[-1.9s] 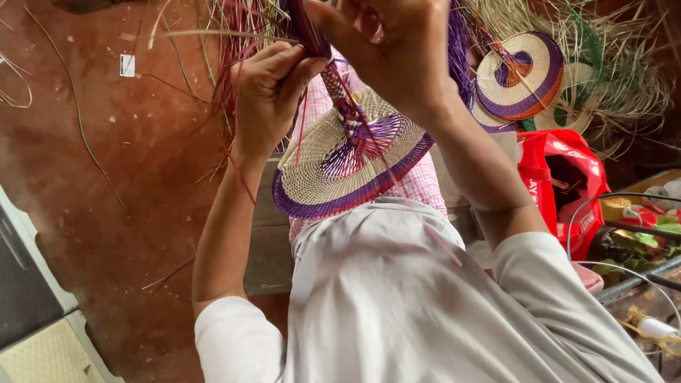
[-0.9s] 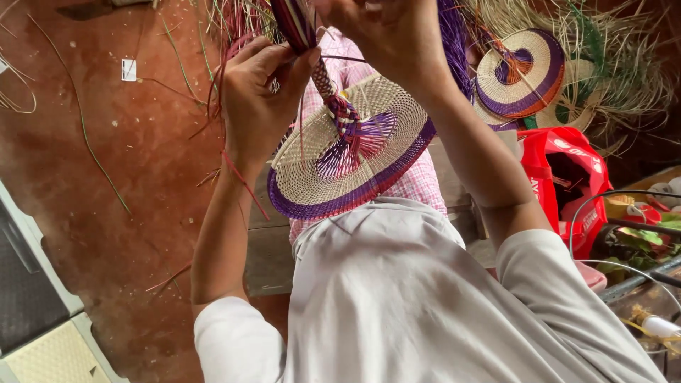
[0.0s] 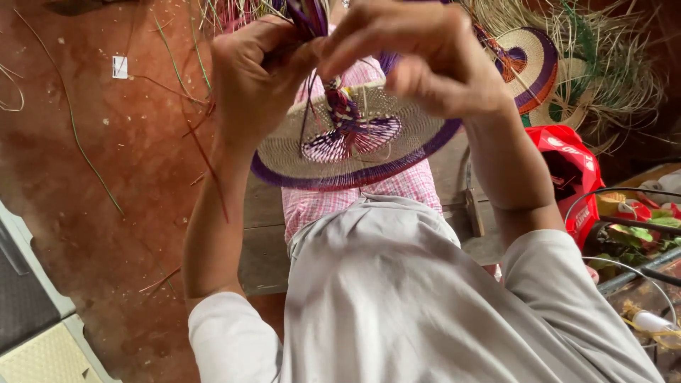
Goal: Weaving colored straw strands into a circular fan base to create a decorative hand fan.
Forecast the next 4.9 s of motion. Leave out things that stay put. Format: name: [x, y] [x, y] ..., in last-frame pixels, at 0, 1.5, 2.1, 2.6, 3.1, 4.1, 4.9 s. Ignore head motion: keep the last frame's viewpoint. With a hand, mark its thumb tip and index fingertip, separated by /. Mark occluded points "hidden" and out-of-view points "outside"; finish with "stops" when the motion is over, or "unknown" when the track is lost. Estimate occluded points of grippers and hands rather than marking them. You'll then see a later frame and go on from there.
purple and cream woven straw fan: [349, 130] [356, 144] [353, 145] [354, 150] [340, 142] [295, 148] [325, 148]
left hand: [332, 41]/[314, 57] [326, 52]/[325, 52] [317, 48]/[308, 64] [301, 45]/[297, 45] [304, 65]/[286, 67] [229, 79]/[219, 111] [290, 70]/[299, 56]
right hand: [382, 85]/[328, 75] [320, 82]/[320, 102] [329, 61]/[353, 87] [299, 179]/[287, 144] [283, 42]/[331, 56] unknown

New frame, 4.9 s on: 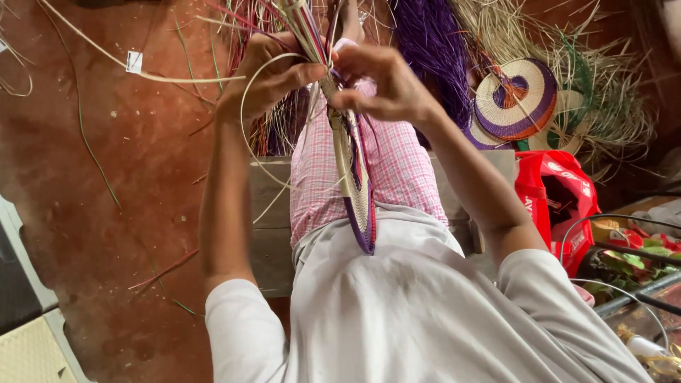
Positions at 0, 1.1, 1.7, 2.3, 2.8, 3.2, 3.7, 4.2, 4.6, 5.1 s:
purple and cream woven straw fan: [349, 149] [330, 154] [337, 140] [335, 148] [329, 166] [361, 167] [384, 147] [383, 142] [375, 146] [386, 146]
left hand: [325, 72]/[333, 60] [289, 55]/[282, 74] [301, 58]/[298, 70] [296, 72]/[298, 68] [293, 105]/[298, 87] [342, 94]/[336, 92] [374, 60]/[372, 65] [388, 70]/[355, 73] [379, 42]/[362, 53] [402, 65]/[367, 67]
right hand: [335, 93]/[338, 81] [295, 110]/[295, 98] [301, 8]/[299, 40] [306, 79]/[316, 86] [300, 123]/[297, 79] [352, 105]/[356, 120] [393, 53]/[408, 22] [404, 75]/[405, 91] [387, 109]/[385, 112] [403, 84]/[401, 75]

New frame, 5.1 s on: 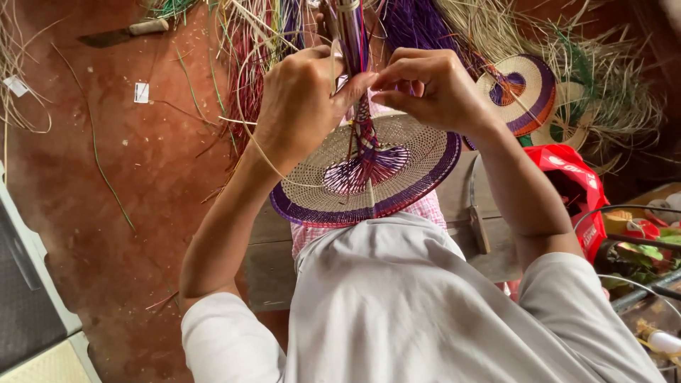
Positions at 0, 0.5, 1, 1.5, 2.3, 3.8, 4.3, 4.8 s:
purple and cream woven straw fan: [366, 157] [393, 155] [362, 141] [345, 151] [319, 178] [318, 142] [357, 170] [372, 157]
left hand: [372, 80]/[340, 85] [425, 87]/[403, 90] [339, 70]/[341, 67] [311, 87]/[302, 85] [247, 76]/[254, 85] [263, 73]/[256, 102] [319, 88]/[315, 86] [346, 67]/[316, 102]
right hand: [375, 98]/[374, 89] [504, 33]/[482, 47] [344, 52]/[344, 40] [316, 113]/[326, 105] [261, 165]/[265, 163] unknown

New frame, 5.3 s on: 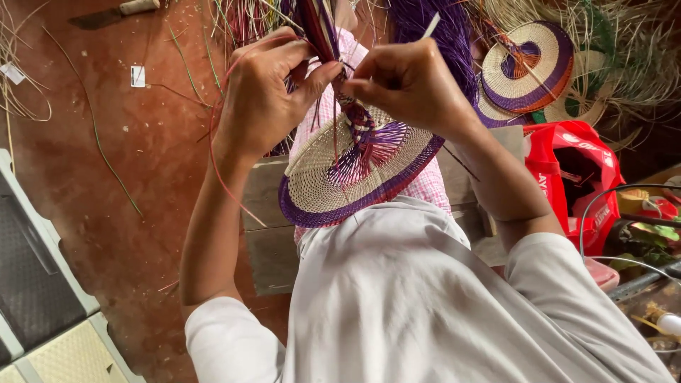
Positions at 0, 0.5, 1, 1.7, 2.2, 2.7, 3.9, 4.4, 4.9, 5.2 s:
purple and cream woven straw fan: [364, 144] [366, 145] [362, 149] [365, 149] [361, 148] [366, 141] [350, 134] [340, 136] [329, 135] [325, 141]
left hand: [341, 62]/[324, 69] [347, 61]/[332, 67] [339, 65]/[323, 85] [341, 70]/[326, 90] [346, 59]/[319, 75] [368, 57]/[369, 54] [313, 69]/[306, 63] [295, 66]/[295, 61] [269, 70]/[255, 76] [274, 76]/[267, 82]
right hand: [342, 87]/[359, 90] [434, 96]/[412, 77] unknown

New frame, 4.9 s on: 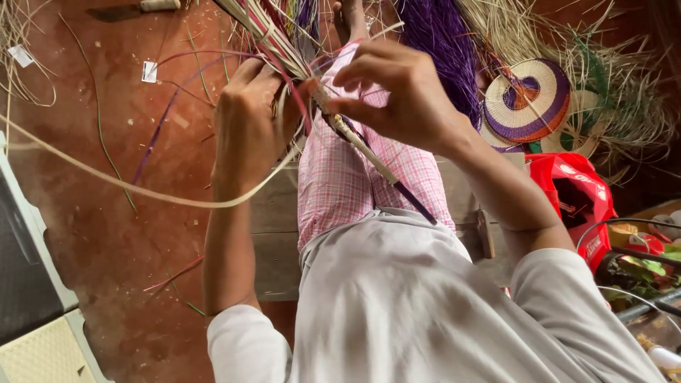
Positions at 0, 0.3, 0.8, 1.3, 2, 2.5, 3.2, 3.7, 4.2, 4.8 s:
purple and cream woven straw fan: [362, 147] [364, 151] [356, 179] [354, 166] [363, 155] [371, 151] [359, 159] [371, 170] [389, 164] [390, 165]
left hand: [314, 81]/[297, 85] [318, 87]/[307, 92] [328, 121]/[323, 100] [348, 68]/[343, 74] [363, 69]/[367, 62] [384, 71]/[384, 66] [354, 80]/[350, 67] [362, 71]/[345, 81] [382, 76]/[381, 71] [377, 81]/[379, 84]
right hand: [329, 111]/[336, 93] [341, 80]/[317, 92] [324, 136]/[336, 123] [341, 98]/[334, 93] [367, 66]/[369, 49] [394, 62]/[388, 70] [345, 98]/[345, 85] [356, 97]/[365, 106] [400, 79]/[405, 70] [389, 85]/[389, 74]

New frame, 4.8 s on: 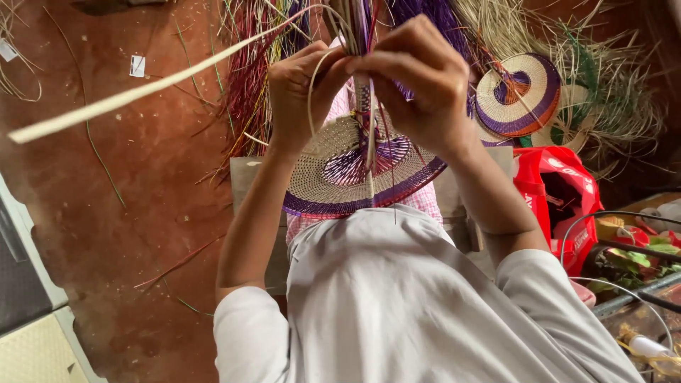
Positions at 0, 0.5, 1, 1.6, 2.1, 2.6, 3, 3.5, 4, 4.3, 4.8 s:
purple and cream woven straw fan: [367, 151] [369, 154] [355, 164] [377, 152] [390, 132] [372, 131] [374, 151] [350, 136] [333, 140] [335, 141] [326, 141]
left hand: [353, 65]/[357, 68] [366, 88]/[360, 62] [354, 70]/[349, 58] [389, 59]/[382, 54] [409, 54]/[388, 62] [363, 49]/[367, 50] [331, 46]/[334, 41] [315, 76]/[309, 66] [281, 68]/[289, 60] [283, 69]/[291, 65] [276, 73]/[281, 67]
right hand: [363, 67]/[360, 56] [378, 27]/[389, 8] [343, 152]/[348, 135] [473, 62]/[447, 38] [417, 65]/[426, 77] [378, 20]/[370, 28] [328, 125]/[330, 108] [309, 66]/[299, 73] [306, 42]/[296, 48] [290, 79]/[286, 98] [293, 77]/[309, 80]

